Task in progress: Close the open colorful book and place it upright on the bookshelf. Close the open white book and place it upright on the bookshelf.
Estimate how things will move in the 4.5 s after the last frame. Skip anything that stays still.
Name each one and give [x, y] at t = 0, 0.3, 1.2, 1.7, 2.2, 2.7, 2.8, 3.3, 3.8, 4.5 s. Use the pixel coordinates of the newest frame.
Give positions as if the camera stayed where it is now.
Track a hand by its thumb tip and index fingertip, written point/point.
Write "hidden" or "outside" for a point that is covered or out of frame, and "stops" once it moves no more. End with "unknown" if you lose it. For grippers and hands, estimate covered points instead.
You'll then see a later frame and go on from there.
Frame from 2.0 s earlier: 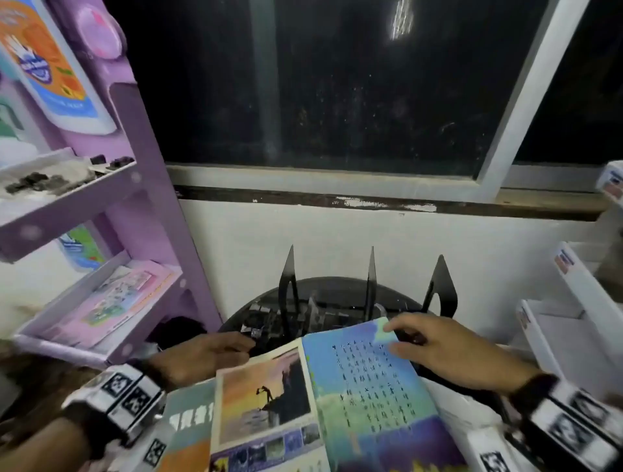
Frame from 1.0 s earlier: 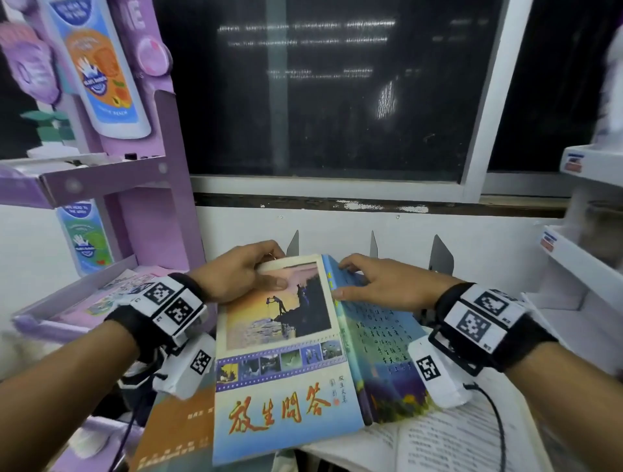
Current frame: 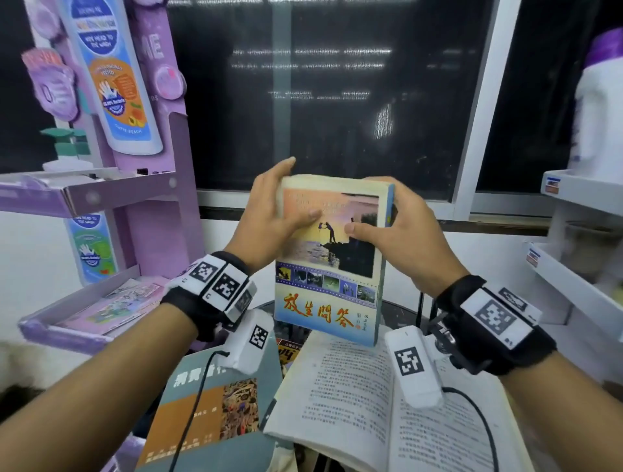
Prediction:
colorful book with sunset cover: [329, 259] [329, 254] [325, 232] [302, 255] [287, 268] [280, 269] [281, 270] [280, 270] [295, 275] [295, 275]
white book with cream cover: [391, 409] [391, 409] [391, 409] [391, 409] [391, 409] [391, 409] [391, 409] [391, 409] [391, 409] [404, 436]
left hand: [317, 209]/[294, 162] [309, 203]/[304, 190] [294, 227]/[293, 219] [292, 255]/[295, 251] [289, 254]/[298, 245] [286, 257]/[295, 250] [286, 258]/[295, 251] [286, 261]/[293, 254] [283, 266]/[285, 261] [346, 327]/[333, 328]
right hand: [347, 224]/[357, 189] [346, 214]/[357, 182] [354, 205]/[350, 202] [325, 237]/[323, 235] [296, 248]/[305, 238] [283, 252]/[291, 247] [283, 254]/[292, 246] [282, 257]/[296, 244] [318, 258]/[322, 260] [421, 356]/[424, 346]

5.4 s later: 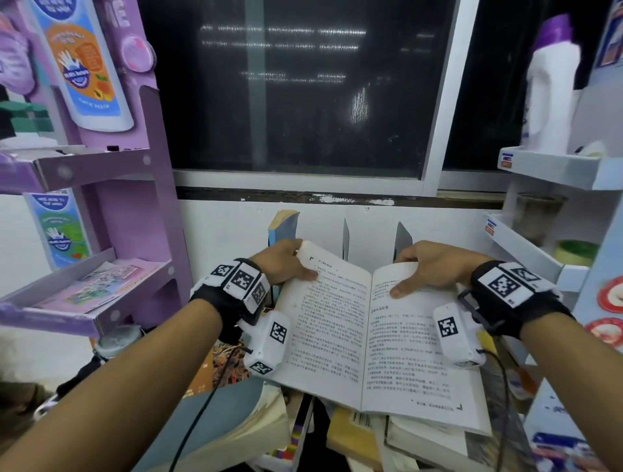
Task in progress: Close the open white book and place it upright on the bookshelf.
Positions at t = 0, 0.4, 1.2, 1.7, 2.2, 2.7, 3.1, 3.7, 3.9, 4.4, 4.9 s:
white book with cream cover: [368, 336] [372, 295] [378, 252] [371, 225] [368, 202] [347, 254] [334, 266] [325, 267] [321, 262] [309, 247] [312, 256]
left hand: [316, 276]/[317, 260] [314, 240]/[315, 219] [327, 210]/[319, 187] [316, 185]/[306, 164] [314, 164]/[303, 141] [326, 211]/[322, 191] [336, 220]/[330, 201] [332, 230]/[314, 204] [300, 224]/[299, 207] [273, 206]/[276, 184] [289, 197]/[300, 182]
right hand: [391, 296]/[395, 279] [402, 257]/[407, 239] [426, 208]/[428, 194] [416, 171]/[422, 154] [411, 147]/[417, 128] [366, 202]/[371, 190] [337, 207]/[346, 199] [325, 201]/[320, 205] [322, 212]/[325, 207] [330, 213]/[342, 181] [329, 218]/[320, 203]

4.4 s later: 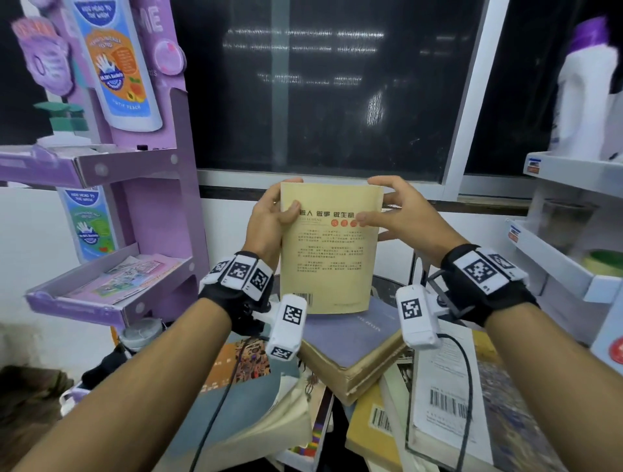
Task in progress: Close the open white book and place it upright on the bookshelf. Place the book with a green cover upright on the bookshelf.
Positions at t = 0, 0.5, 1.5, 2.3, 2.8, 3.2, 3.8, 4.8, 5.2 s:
white book with cream cover: [329, 248] [336, 251] [327, 233] [301, 253] [298, 255] [300, 255] [299, 256] [295, 252] [295, 252]
green book with orange band: [238, 384] [238, 384] [238, 384] [238, 384] [238, 384] [238, 384] [238, 384] [248, 374] [251, 374]
left hand: [298, 206]/[302, 185] [314, 198]/[325, 184] [300, 227]/[303, 220] [299, 230]/[299, 219] [296, 235]/[296, 220] [298, 236]/[297, 221] [295, 233]/[294, 221] [214, 310]/[206, 302] [211, 337]/[201, 327]
right hand: [355, 215]/[367, 183] [354, 219]/[345, 205] [336, 206]/[340, 203] [300, 220]/[307, 221] [298, 251]/[300, 224] [300, 257]/[305, 221] [299, 256]/[310, 222] [247, 317]/[271, 300] [252, 336]/[275, 327]

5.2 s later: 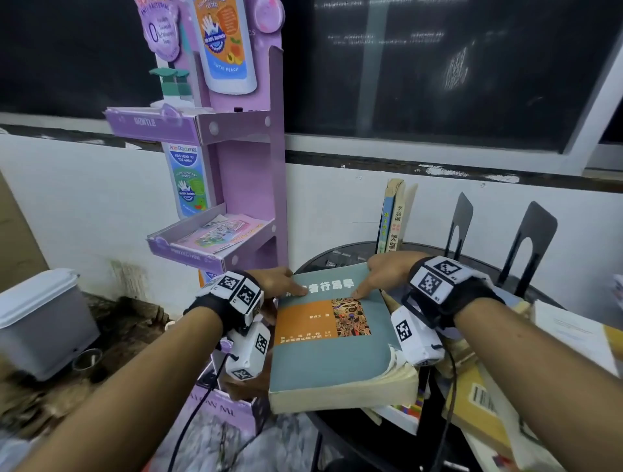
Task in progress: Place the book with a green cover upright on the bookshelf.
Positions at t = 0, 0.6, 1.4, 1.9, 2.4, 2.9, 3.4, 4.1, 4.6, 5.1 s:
green book with orange band: [333, 333] [333, 326] [335, 246] [387, 193] [447, 225] [448, 230] [477, 242] [459, 247] [467, 245] [538, 236]
left hand: [307, 292]/[295, 282] [306, 282]/[293, 265] [306, 201]/[298, 174] [367, 141]/[352, 109] [452, 176]/[435, 154] [455, 154]/[447, 154] [452, 187]/[469, 168] [439, 169]/[443, 166] [455, 164]/[450, 164] [457, 191]/[455, 188]
right hand: [348, 297]/[366, 291] [355, 299]/[378, 281] [372, 219]/[378, 194] [433, 161]/[438, 131] [483, 185]/[528, 141] [474, 179]/[489, 156] [482, 145]/[481, 140] [511, 183]/[499, 151] [500, 183]/[505, 143] [567, 169]/[575, 138]

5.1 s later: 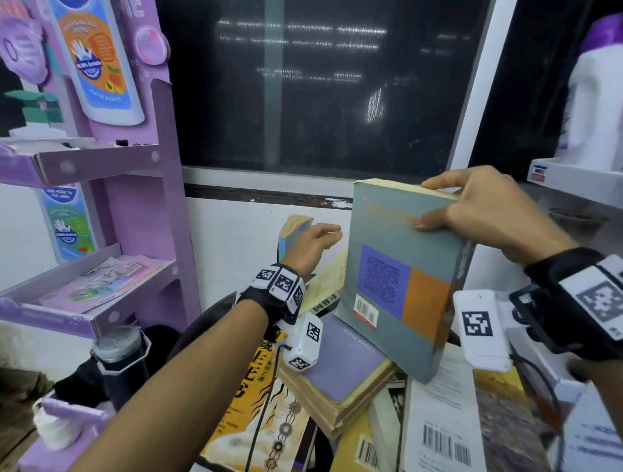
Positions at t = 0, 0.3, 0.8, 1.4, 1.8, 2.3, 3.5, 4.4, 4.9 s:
white book with cream cover: [328, 282] [346, 278] [348, 277] [314, 271] [295, 268] [287, 266] stops
green book with orange band: [404, 277] [429, 275] [433, 274] [398, 263] [356, 251] [327, 232] [308, 259] [299, 261] [301, 262]
left hand: [339, 232]/[341, 228] [361, 257]/[362, 249] [370, 273]/[365, 261] [328, 241]/[323, 239] [295, 234]/[302, 227] [293, 241]/[296, 230] [299, 259]/[299, 224] [296, 261]/[286, 223] [297, 261]/[286, 224]
right hand: [411, 218]/[417, 189] [437, 220]/[448, 194] [440, 220]/[451, 193] [413, 210]/[423, 186] [365, 195]/[382, 174] [335, 183]/[348, 169] [309, 222]/[321, 215] [292, 237]/[302, 223] [287, 238]/[310, 215]

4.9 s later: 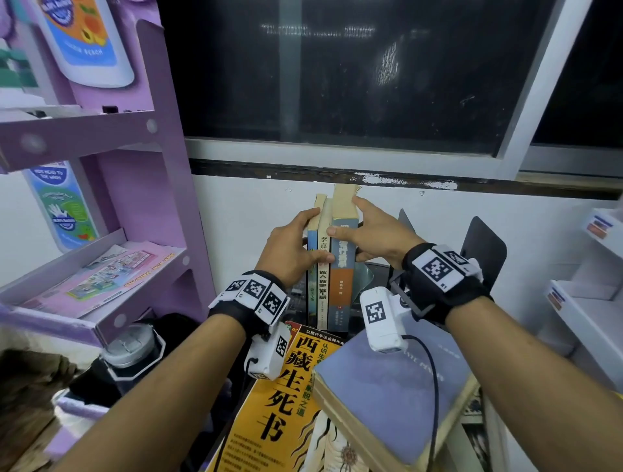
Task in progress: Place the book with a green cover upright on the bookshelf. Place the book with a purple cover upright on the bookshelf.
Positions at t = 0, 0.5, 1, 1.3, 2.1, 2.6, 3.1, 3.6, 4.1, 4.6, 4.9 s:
green book with orange band: [343, 261] [343, 261] [357, 269] stops
thick purple book: [394, 391] [394, 391] [394, 391] [394, 391] [404, 386] [402, 388] [402, 392] [410, 398] [410, 344] [355, 349] [332, 349]
left hand: [334, 256]/[317, 210] [328, 254]/[318, 209] [328, 266]/[305, 219] [347, 295]/[323, 255] [398, 372]/[368, 337] [393, 383]/[366, 359] [393, 389]/[366, 336] [415, 417]/[397, 325] [398, 364]/[395, 282] [346, 345]/[343, 287] [329, 352]/[321, 290]
right hand: [322, 229]/[346, 197] [326, 236]/[350, 199] [369, 262]/[379, 237] [408, 311]/[418, 284] [434, 361]/[451, 337] [437, 388]/[463, 363] [444, 400]/[454, 364] [457, 406]/[453, 336] [447, 330]/[453, 256] [378, 337]/[383, 247] [353, 322]/[379, 261]

